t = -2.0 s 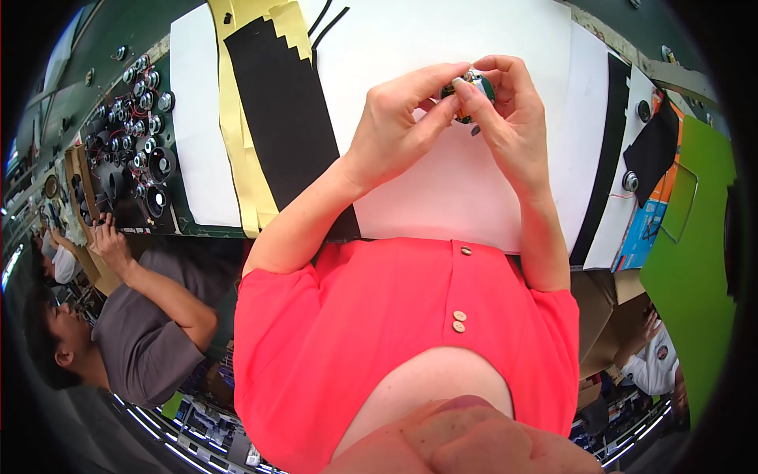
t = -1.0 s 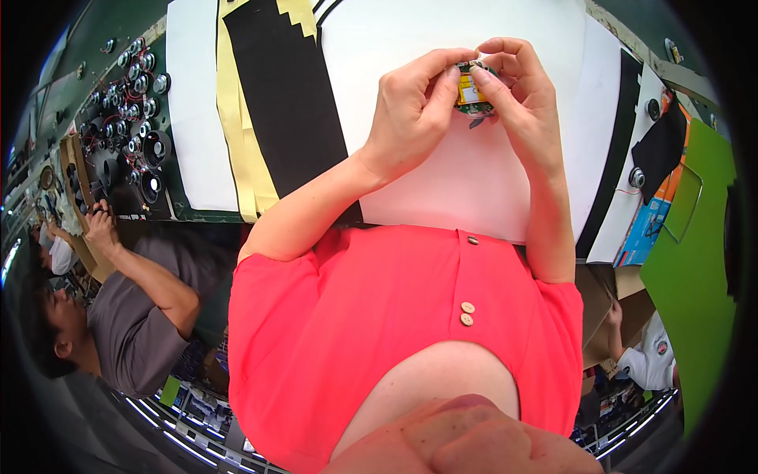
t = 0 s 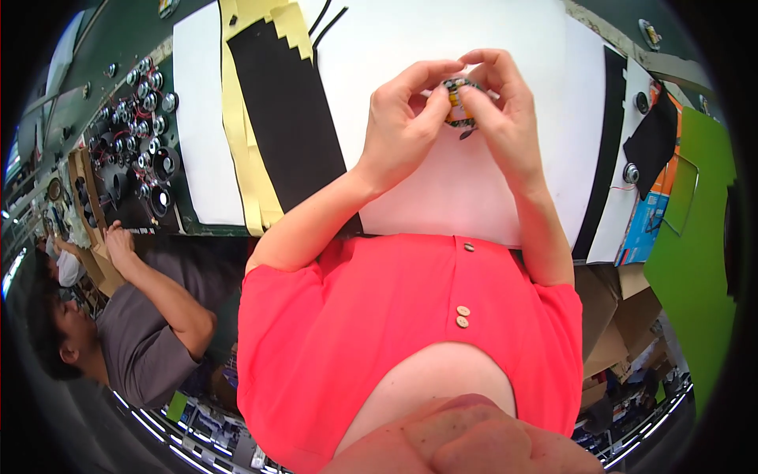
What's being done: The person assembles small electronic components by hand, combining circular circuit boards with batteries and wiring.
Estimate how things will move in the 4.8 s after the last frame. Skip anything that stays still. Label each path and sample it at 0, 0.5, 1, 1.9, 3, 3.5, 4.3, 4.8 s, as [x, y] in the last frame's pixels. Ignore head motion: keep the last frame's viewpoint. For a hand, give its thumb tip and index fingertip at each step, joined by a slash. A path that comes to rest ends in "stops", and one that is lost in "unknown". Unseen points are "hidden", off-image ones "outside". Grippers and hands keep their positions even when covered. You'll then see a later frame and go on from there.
round circuit board with yellow battery: [461, 102] [474, 108] outside outside stops
round circuit board with yellow battery: [650, 33] [650, 33] [650, 33] outside [495, 73] [499, 78] [513, 77] [499, 86]
left hand: [443, 89]/[459, 70] [444, 91]/[464, 74] outside outside [446, 59]/[444, 49] [452, 56]/[445, 57] [473, 91]/[479, 60] [458, 60]/[457, 52]
right hand: [470, 89]/[466, 65] [468, 90]/[462, 65] outside outside [486, 75]/[485, 44] [482, 77]/[492, 47] [505, 69]/[507, 43] [493, 78]/[494, 51]

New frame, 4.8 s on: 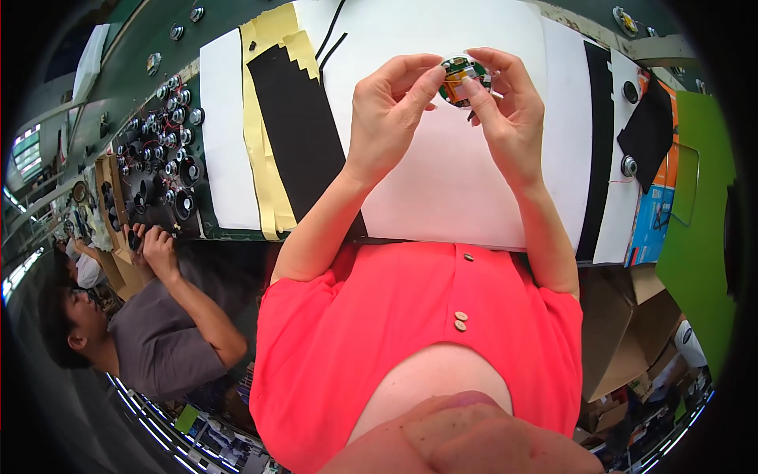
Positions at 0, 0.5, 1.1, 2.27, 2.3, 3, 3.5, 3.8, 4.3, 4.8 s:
round circuit board with yellow battery: [463, 82] [457, 84] [454, 87] [442, 82] [441, 82] [439, 92] [442, 90] [444, 86] [437, 85] [434, 83]
left hand: [437, 69]/[439, 64] [431, 76]/[441, 63] [428, 87]/[439, 68] [439, 99]/[434, 67] [438, 99]/[435, 67] [437, 94]/[438, 88] [434, 94]/[434, 88] [433, 91]/[435, 85] [432, 91]/[432, 73] [432, 93]/[431, 68]
right hand: [471, 82]/[470, 58] [466, 81]/[468, 64] [465, 81]/[465, 63] [467, 75]/[465, 71] [465, 76]/[463, 72] [444, 98]/[446, 92] [441, 102]/[445, 100] [448, 98]/[449, 93] [451, 93]/[447, 95] [454, 90]/[449, 94]

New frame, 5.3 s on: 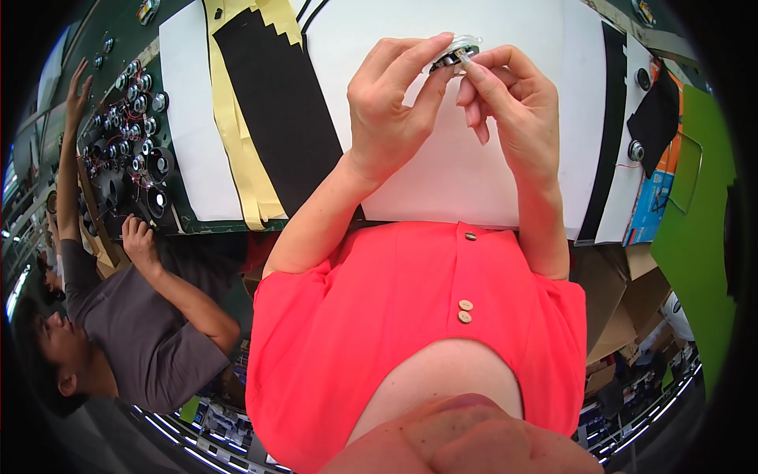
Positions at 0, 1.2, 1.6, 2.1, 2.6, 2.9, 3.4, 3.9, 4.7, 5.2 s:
round circuit board with yellow battery: [455, 55] [456, 65] [455, 66] [463, 68] [454, 80] [447, 85] [453, 94] [456, 98] [475, 109] [474, 112]
left hand: [442, 70]/[450, 35] [448, 71]/[453, 41] [440, 64]/[442, 38] [455, 77]/[454, 41] [441, 75]/[450, 51] [441, 71]/[456, 48] [438, 76]/[454, 59] [439, 76]/[456, 61] [454, 87]/[467, 73] [452, 86]/[466, 75]
right hand: [476, 65]/[466, 68] [521, 89]/[510, 92] [478, 57]/[475, 38] [467, 67]/[464, 43] [460, 68]/[457, 54] [465, 65]/[457, 55] [463, 70]/[456, 53] [469, 79]/[454, 57] [477, 83]/[458, 64] [480, 89]/[460, 72]

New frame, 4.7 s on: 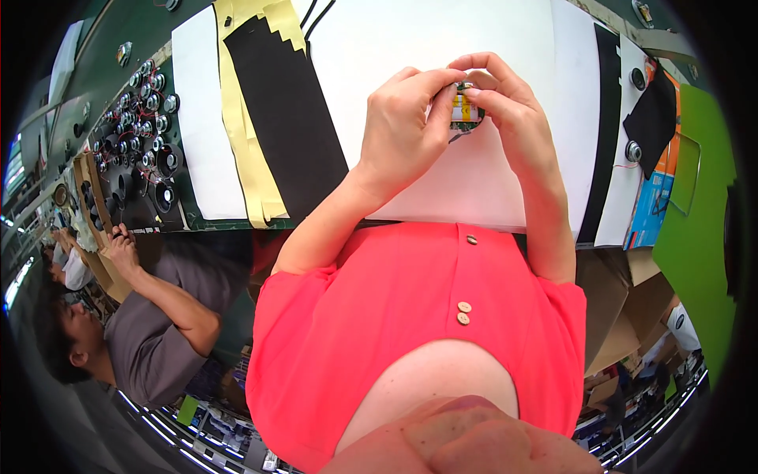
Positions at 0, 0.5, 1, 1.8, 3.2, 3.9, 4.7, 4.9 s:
round circuit board with yellow battery: [464, 107] [466, 110] [462, 104] outside outside stops
round circuit board with yellow battery: hidden hidden hidden outside [443, 47] [442, 50] stops
left hand: [448, 90]/[461, 77] [447, 89]/[460, 78] [444, 85]/[458, 73] outside [431, 56]/[435, 16] [432, 75]/[442, 32] [431, 69]/[437, 27] [432, 73]/[444, 34]
right hand: [471, 85]/[453, 69] [474, 92]/[454, 75] [467, 87]/[453, 68] outside [458, 64]/[468, 31] [462, 47]/[465, 55] [459, 53]/[455, 56] [460, 53]/[463, 51]

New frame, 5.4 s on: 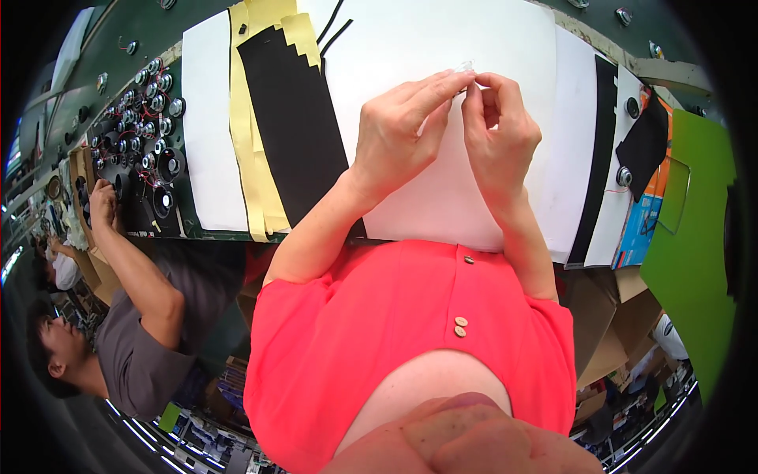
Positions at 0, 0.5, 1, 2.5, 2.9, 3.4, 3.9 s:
round circuit board with yellow battery: [465, 75] [459, 72] [450, 73] [458, 81] [459, 83] [458, 88] [457, 93]
left hand: [442, 102]/[470, 73] [435, 96]/[462, 68] [440, 92]/[445, 50] [444, 101]/[459, 67] [443, 103]/[454, 66] [445, 107]/[457, 73] [443, 111]/[457, 76]
right hand: [467, 86]/[476, 82] [464, 86]/[471, 81] [473, 83]/[465, 88] [477, 93]/[466, 102] stops

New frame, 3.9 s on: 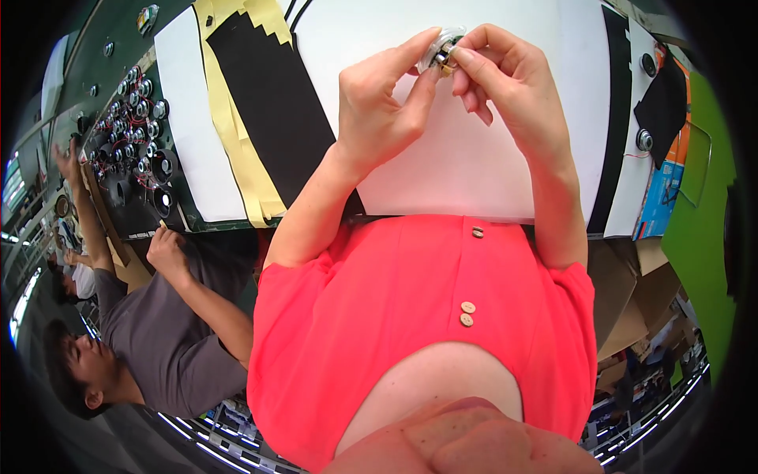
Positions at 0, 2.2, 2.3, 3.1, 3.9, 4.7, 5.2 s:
round circuit board with yellow battery: [443, 51] [455, 54] [454, 52] [453, 57] [467, 57] [460, 50] [457, 52]
left hand: [431, 72]/[440, 33] [431, 52]/[430, 26] [431, 52]/[427, 26] [426, 48]/[424, 37] [440, 59]/[443, 39] [445, 66]/[439, 22] [446, 72]/[437, 31]
right hand: [457, 48]/[453, 62] [475, 38]/[460, 22] [476, 36]/[462, 21] [478, 45]/[467, 26] [490, 47]/[481, 30] [484, 43]/[476, 22] [478, 42]/[471, 22]

